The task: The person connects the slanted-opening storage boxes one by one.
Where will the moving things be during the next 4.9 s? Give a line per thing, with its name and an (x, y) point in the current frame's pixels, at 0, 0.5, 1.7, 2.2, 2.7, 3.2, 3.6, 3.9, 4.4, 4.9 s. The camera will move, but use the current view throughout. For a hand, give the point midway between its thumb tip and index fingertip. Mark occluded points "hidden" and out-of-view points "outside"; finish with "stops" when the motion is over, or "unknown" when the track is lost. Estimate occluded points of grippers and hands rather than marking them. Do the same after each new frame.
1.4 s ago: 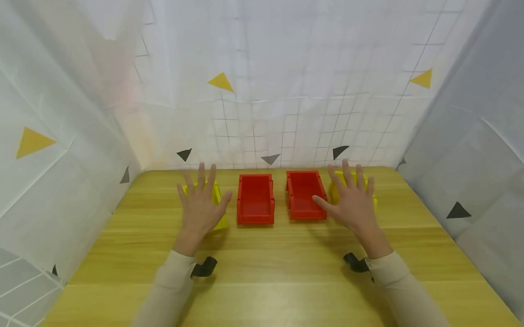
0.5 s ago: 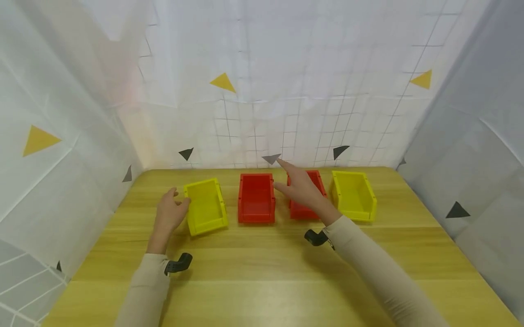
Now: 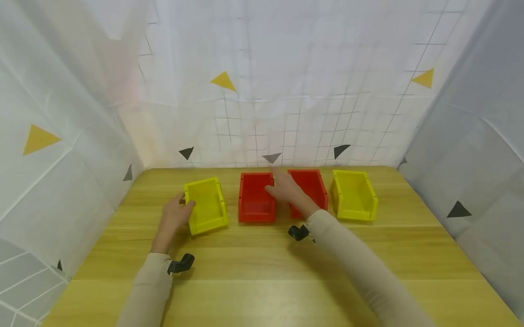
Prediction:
yellow storage box: (206, 206) (206, 208) (226, 243) stops
red storage box: (257, 198) (257, 198) (276, 218) (275, 223) (273, 225) stops
left hand: (194, 196) (196, 199) (217, 228) (218, 221) stops
right hand: (272, 176) (272, 180) (290, 192) (289, 197) (287, 199) (286, 201) (284, 202) (284, 203) (262, 209) (252, 220)

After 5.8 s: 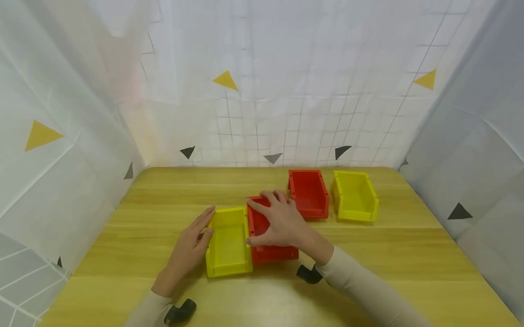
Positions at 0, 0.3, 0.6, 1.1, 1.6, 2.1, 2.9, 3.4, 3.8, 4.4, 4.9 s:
yellow storage box: (228, 242) (228, 242) (228, 241) (227, 242) (227, 242) (226, 241) (223, 241) (220, 240) stops
red storage box: (273, 230) (273, 230) (272, 231) (272, 232) (272, 232) (270, 238) (262, 236) stops
right hand: (251, 220) (251, 221) (251, 222) (251, 222) (251, 224) (251, 230) (267, 202) (305, 171) (317, 173) (320, 175) (323, 171)

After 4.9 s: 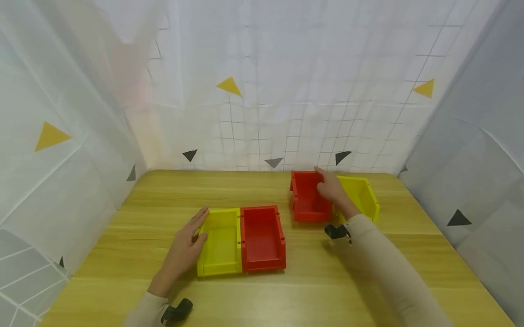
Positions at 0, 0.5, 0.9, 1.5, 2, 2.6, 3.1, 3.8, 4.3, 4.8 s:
red storage box: (312, 196) (313, 201) (313, 208) (309, 219) (307, 222) stops
right hand: (323, 176) (324, 177) (322, 183) (318, 191) (315, 195) (314, 197) (313, 197) (308, 193) (291, 202) (290, 202)

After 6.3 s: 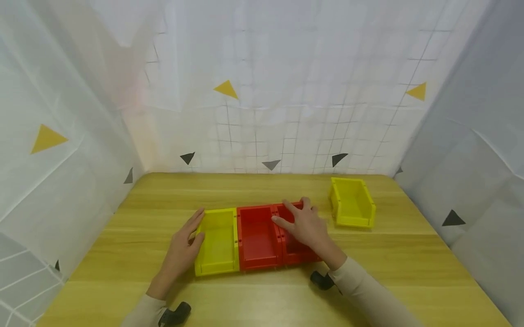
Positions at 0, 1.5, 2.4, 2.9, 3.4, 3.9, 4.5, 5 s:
yellow storage box: (353, 202) (353, 202) (352, 203) (350, 197) (344, 200) (342, 207) (339, 212) (336, 216)
right hand: (284, 209) (358, 180) (369, 196) (367, 193) (359, 190) (355, 192) (351, 196) (349, 198)

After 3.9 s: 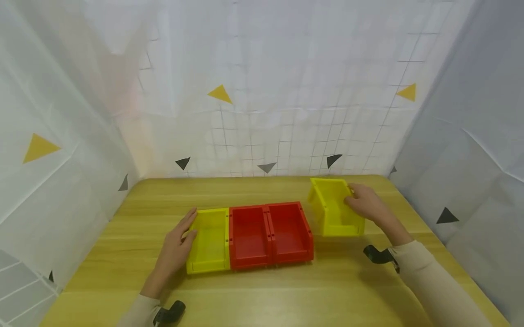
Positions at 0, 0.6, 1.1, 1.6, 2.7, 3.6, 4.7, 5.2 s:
yellow storage box: (337, 208) (335, 213) (332, 216) (331, 217) (329, 222) (327, 225) stops
right hand: (350, 192) (346, 196) (345, 199) (343, 201) (343, 209) (342, 214) stops

